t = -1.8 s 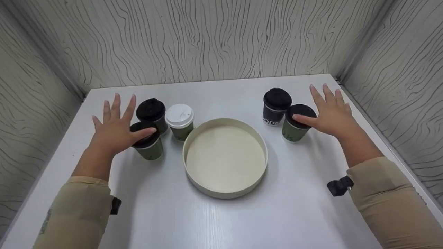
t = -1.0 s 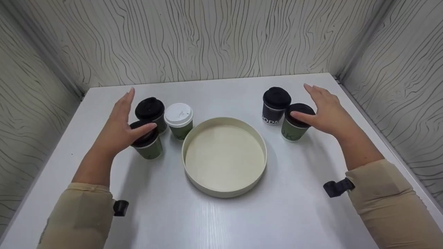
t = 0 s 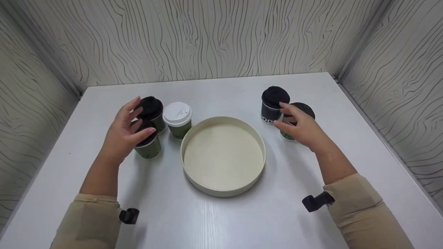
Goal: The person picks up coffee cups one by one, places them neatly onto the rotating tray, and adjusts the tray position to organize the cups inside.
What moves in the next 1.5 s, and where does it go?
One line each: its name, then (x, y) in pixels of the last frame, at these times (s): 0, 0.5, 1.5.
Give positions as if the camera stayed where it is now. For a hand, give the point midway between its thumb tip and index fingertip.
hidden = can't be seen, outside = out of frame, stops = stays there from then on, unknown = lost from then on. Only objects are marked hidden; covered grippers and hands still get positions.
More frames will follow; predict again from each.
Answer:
right hand: (282, 119) (272, 134) (266, 147)

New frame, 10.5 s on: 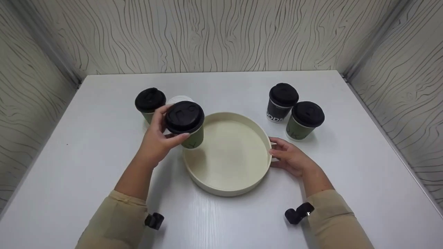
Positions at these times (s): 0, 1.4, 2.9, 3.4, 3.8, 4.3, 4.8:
green coffee cup with black lid: (186, 124) (197, 140) stops
left hand: (188, 127) (199, 141) (185, 137) (177, 129) (173, 121) (175, 115) (178, 113)

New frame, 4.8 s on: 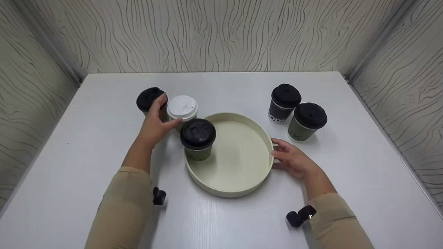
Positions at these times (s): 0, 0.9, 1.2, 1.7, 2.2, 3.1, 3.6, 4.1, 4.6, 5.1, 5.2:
green coffee cup with black lid: (198, 140) (198, 140) (198, 140) (198, 140) (198, 140) (198, 140) (199, 139) (199, 136) (200, 132) stops
green coffee cup with white lid: (183, 113) (185, 113) (185, 112) (185, 112) (185, 113) (181, 114) (175, 119) (169, 120) (166, 119) stops
left hand: (180, 113) (185, 115) (186, 116) (186, 114) (187, 116) (184, 118) (177, 122) (172, 122) (168, 122) stops

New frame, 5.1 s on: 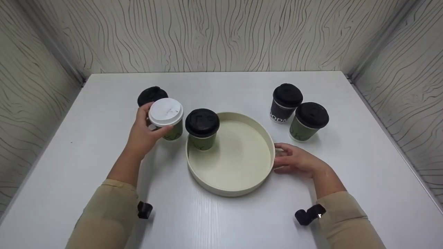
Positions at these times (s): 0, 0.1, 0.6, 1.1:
right hand: (277, 159) (277, 155) (275, 143) (273, 143)

